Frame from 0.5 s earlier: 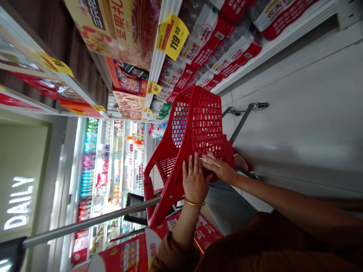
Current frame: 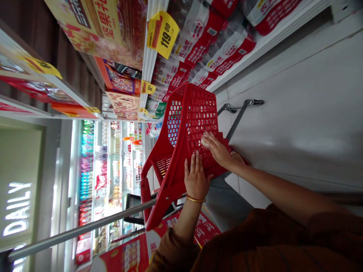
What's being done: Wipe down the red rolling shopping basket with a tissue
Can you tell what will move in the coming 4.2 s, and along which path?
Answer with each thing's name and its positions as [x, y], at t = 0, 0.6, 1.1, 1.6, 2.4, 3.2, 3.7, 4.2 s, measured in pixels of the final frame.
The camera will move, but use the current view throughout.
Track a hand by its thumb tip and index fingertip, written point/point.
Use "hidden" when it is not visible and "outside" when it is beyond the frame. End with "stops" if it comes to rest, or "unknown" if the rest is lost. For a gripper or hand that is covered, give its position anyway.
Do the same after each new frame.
red rolling shopping basket: [181, 138] [182, 139] [182, 136] [182, 136] [182, 136] [182, 144] [180, 145] [178, 148]
crumpled white tissue: [205, 141] [209, 165] [213, 141] [212, 155] [214, 141] [213, 152] [202, 148] [207, 165]
left hand: [211, 172]/[200, 155] [209, 175]/[200, 156] [212, 175]/[207, 157] [214, 176]/[207, 157] [218, 175]/[211, 157] [211, 172]/[199, 156] [210, 171]/[199, 156] [202, 172]/[195, 158]
right hand: [209, 146]/[202, 137] [214, 172]/[206, 167] [215, 147]/[210, 137] [216, 161]/[207, 155] [217, 146]/[211, 138] [218, 156]/[209, 150] [206, 154]/[196, 148] [212, 168]/[201, 165]

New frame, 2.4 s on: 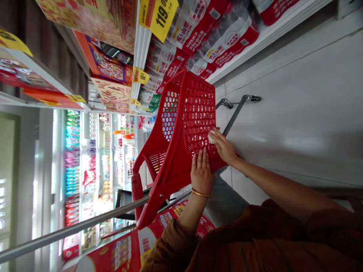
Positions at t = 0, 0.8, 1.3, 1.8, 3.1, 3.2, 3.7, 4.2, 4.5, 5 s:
red rolling shopping basket: [178, 130] [178, 139] [176, 139] [174, 142] [167, 147] [168, 147] [167, 149] [161, 155] [157, 156] [153, 155]
crumpled white tissue: [212, 137] [211, 147] [199, 144] [203, 161] [184, 139] [182, 140] [183, 164] [172, 175] [163, 174] [159, 175]
left hand: [214, 172]/[208, 152] [208, 168]/[195, 151] [207, 167]/[195, 152] [198, 168]/[192, 154] [191, 178]/[181, 162] [191, 179]/[180, 163] [193, 184]/[177, 171] [189, 190]/[167, 177] [183, 188]/[160, 179] [184, 184]/[160, 178]
right hand: [214, 142]/[208, 133] [215, 152]/[207, 145] [203, 150]/[193, 144] [209, 165]/[198, 161] [190, 145]/[180, 135] [187, 146]/[176, 136] [189, 169]/[177, 163] [181, 179]/[167, 174] [172, 178]/[155, 177] [159, 176]/[155, 174]

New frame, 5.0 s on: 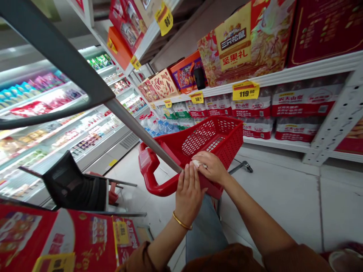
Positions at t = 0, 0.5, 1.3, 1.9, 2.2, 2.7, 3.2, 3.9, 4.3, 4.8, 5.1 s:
red rolling shopping basket: [201, 147] [202, 150] [227, 158] [242, 164] [242, 167] [235, 165] [230, 159] [225, 155] stops
crumpled white tissue: [197, 163] [198, 167] [212, 175] [205, 176] [204, 177] [222, 179] [208, 178] [223, 172] [208, 172] [223, 172] [225, 172]
left hand: [205, 185]/[196, 166] [203, 188]/[197, 170] [204, 190]/[202, 170] [202, 184]/[201, 167] stops
right hand: [197, 164]/[191, 161] [199, 168]/[194, 165] [215, 178]/[207, 167] [209, 177]/[200, 164] [209, 179]/[199, 168] [227, 183]/[217, 170] [208, 185]/[204, 168] [226, 175]/[218, 165] [210, 177]/[203, 166] [225, 174]/[220, 166] [227, 175]/[223, 165]

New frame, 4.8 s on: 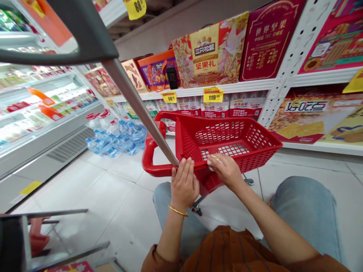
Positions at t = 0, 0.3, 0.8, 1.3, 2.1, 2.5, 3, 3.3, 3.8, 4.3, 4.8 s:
red rolling shopping basket: [214, 146] [213, 146] [211, 145] [210, 146] [206, 148] [204, 149] [204, 148] [203, 148] [202, 151] stops
crumpled white tissue: [210, 162] [213, 162] [210, 162] [215, 161] [206, 163] [213, 162] [201, 164] [207, 164] [212, 166] [209, 167] [218, 165]
left hand: [193, 176]/[194, 160] [199, 175]/[193, 160] [214, 170]/[207, 159] [210, 171]/[205, 159] [204, 173]/[200, 162] [201, 173]/[198, 162] [201, 176]/[196, 163] [201, 176]/[196, 163] [200, 175]/[193, 162] [210, 177]/[205, 164] [212, 178]/[207, 165]
right hand: [212, 165]/[208, 157] [214, 164]/[210, 156] [212, 166]/[207, 157] [218, 163]/[213, 157] [208, 166]/[203, 159] [214, 165]/[209, 158] [203, 168]/[197, 161] [208, 166]/[204, 160] [211, 168]/[209, 161] [212, 170]/[207, 164] [219, 169]/[216, 162]

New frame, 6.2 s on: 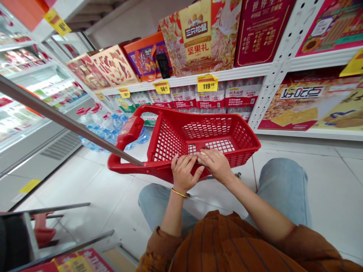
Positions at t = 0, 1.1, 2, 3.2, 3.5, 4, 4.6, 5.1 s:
red rolling shopping basket: [190, 141] [184, 146] [183, 145] [180, 145] stops
crumpled white tissue: [201, 159] [211, 160] [216, 159] [220, 158] [207, 160] [214, 159] [209, 160] [225, 157]
left hand: [201, 166]/[199, 157] [203, 169]/[196, 154] [213, 171]/[206, 157] [211, 172]/[205, 158] [212, 172]/[205, 158] [211, 172]/[205, 158] [210, 172]/[205, 158] [205, 170]/[202, 158]
right hand: [202, 161]/[197, 154] [210, 161]/[209, 154] [218, 161]/[213, 153] [219, 161]/[215, 154] [209, 163]/[205, 155] [214, 161]/[211, 155] [210, 162]/[206, 155] [226, 159]/[222, 153]

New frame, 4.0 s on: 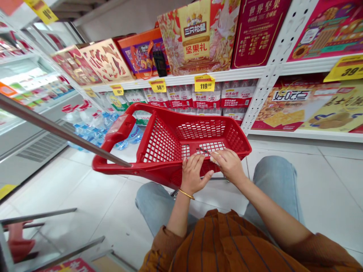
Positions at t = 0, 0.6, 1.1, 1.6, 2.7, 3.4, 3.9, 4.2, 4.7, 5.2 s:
crumpled white tissue: [213, 158] [209, 159] [224, 156] [223, 158] [217, 155] [215, 155] [222, 155] [221, 157] [220, 155] [214, 156]
left hand: [211, 171]/[205, 157] [210, 170]/[205, 157] [206, 169]/[202, 156] [205, 169]/[201, 158] [214, 163]/[208, 152] [215, 163]/[210, 152] [215, 163]/[211, 152] [216, 163]/[211, 153] [210, 159]/[211, 152] [211, 159]/[210, 153]
right hand: [213, 160]/[210, 154] [210, 161]/[206, 154] [225, 157]/[221, 152] [224, 160]/[221, 153] [218, 157]/[215, 151] [215, 157]/[213, 149] [222, 157]/[219, 150] [220, 158]/[217, 150] [220, 156]/[217, 150] [213, 157]/[211, 151]

